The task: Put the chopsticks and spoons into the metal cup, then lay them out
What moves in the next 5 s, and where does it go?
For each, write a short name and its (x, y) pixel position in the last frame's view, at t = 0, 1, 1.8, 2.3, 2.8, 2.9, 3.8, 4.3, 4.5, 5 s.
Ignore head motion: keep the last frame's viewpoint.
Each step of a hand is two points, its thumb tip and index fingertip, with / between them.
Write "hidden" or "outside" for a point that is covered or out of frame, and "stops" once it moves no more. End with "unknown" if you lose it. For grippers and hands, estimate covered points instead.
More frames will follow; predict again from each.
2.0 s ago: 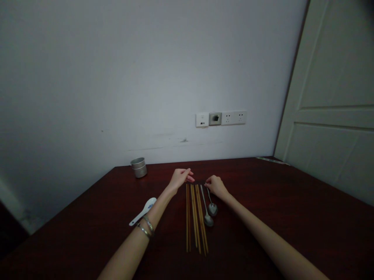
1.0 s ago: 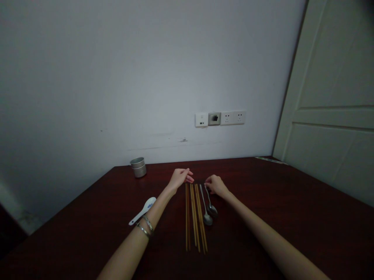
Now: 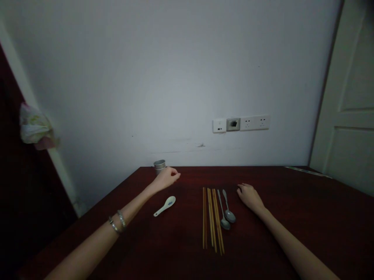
white ceramic soup spoon: (166, 205) (166, 199) (212, 179) (219, 182) (217, 184) (218, 185) (234, 198) stops
left hand: (181, 175)/(179, 180) (157, 203)/(155, 207) (211, 161)/(207, 167) (217, 163)/(214, 170) (216, 165)/(212, 172) (217, 165)/(213, 173) (194, 170)/(195, 175) (192, 173)/(194, 179) stops
right hand: (239, 189)/(238, 186) (239, 189)/(237, 186) (239, 188)/(238, 186) (239, 187)/(237, 184) (215, 177)/(214, 178) (214, 177)/(214, 179) (231, 192)/(234, 194) (230, 194)/(233, 195) (230, 195)/(233, 195) (239, 180)/(241, 183)

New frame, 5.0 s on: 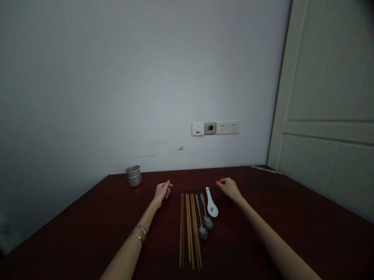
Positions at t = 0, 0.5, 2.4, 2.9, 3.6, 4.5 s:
metal cup: (134, 176) (134, 176) (143, 173) (191, 173) (195, 178) (194, 178)
left hand: (170, 181)/(172, 186) (171, 181)/(173, 187) (148, 169)/(139, 167) (194, 172)/(188, 166) (199, 177)/(193, 171) (197, 179)/(186, 170)
right hand: (216, 183)/(217, 186) (222, 190)/(223, 186) stops

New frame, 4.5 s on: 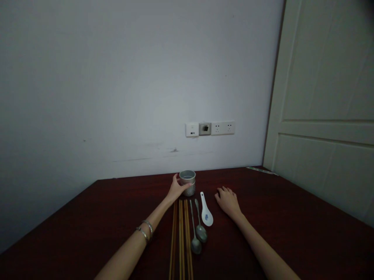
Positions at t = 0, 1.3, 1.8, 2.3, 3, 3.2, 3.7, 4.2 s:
metal cup: (188, 183) (182, 188) stops
pair of reddish-brown chopsticks: (174, 240) (174, 240) (174, 240) (174, 240) (174, 240) (175, 240) (174, 231) (182, 207)
left hand: (190, 184)/(179, 174) (166, 194)/(169, 195) (172, 209)/(169, 213) (176, 215)/(170, 220) (177, 216)/(174, 216) (179, 215)/(176, 214) (176, 204)/(173, 206) (187, 183)/(184, 181)
right hand: (218, 193)/(218, 190) (218, 200)/(218, 193) (219, 201)/(219, 194) (219, 201)/(219, 194) (219, 202)/(219, 194) (219, 201)/(219, 194) (220, 198)/(219, 191) (185, 173)/(183, 173)

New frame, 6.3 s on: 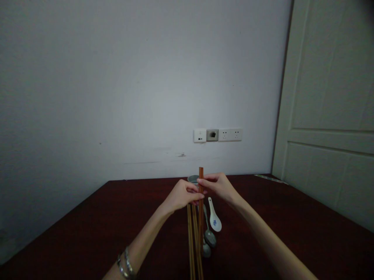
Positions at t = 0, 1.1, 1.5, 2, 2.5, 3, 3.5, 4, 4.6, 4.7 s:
right hand: (198, 181)/(197, 186) (202, 175)/(198, 176) (202, 176)/(197, 174) (202, 174)/(198, 172) (202, 174)/(198, 172) (202, 173)/(197, 172) (202, 174)/(197, 171) (200, 174)/(197, 170) (201, 176)/(199, 164) (201, 176)/(199, 165)

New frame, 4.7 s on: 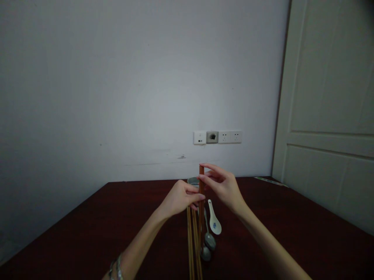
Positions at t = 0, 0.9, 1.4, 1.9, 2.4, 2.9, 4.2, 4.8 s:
pair of reddish-brown chopsticks: (201, 210) (200, 211) (199, 211) (192, 197) (196, 156) (191, 165) (190, 170) (192, 170)
left hand: (206, 197)/(205, 204) (206, 197)/(204, 203) (206, 198)/(205, 203) (193, 192)/(195, 189) (175, 189)/(176, 194) (177, 195)/(178, 201) stops
right hand: (202, 178)/(199, 166) (201, 180)/(198, 171) (199, 181)/(197, 180) (191, 170)/(192, 169) (195, 138)/(197, 138) (188, 152)/(190, 152) (188, 163)/(189, 162) (188, 165)/(189, 163)

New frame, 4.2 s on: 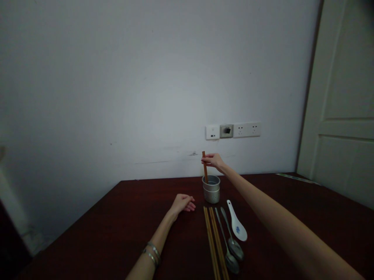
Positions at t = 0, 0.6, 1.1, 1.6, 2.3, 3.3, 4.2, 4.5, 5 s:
left hand: (193, 196)/(194, 202) (194, 197)/(194, 202) (193, 197)/(194, 202) (193, 198)/(194, 202) (192, 199)/(194, 202) (192, 199)/(194, 203) (199, 205)/(197, 207) (208, 223)/(204, 229) (210, 221)/(206, 227)
right hand: (201, 160)/(202, 158) (202, 162)/(203, 160) (203, 162)/(203, 161) (202, 162)/(203, 162) (203, 162)/(204, 162) (226, 175)/(225, 174) (246, 212)/(243, 206) stops

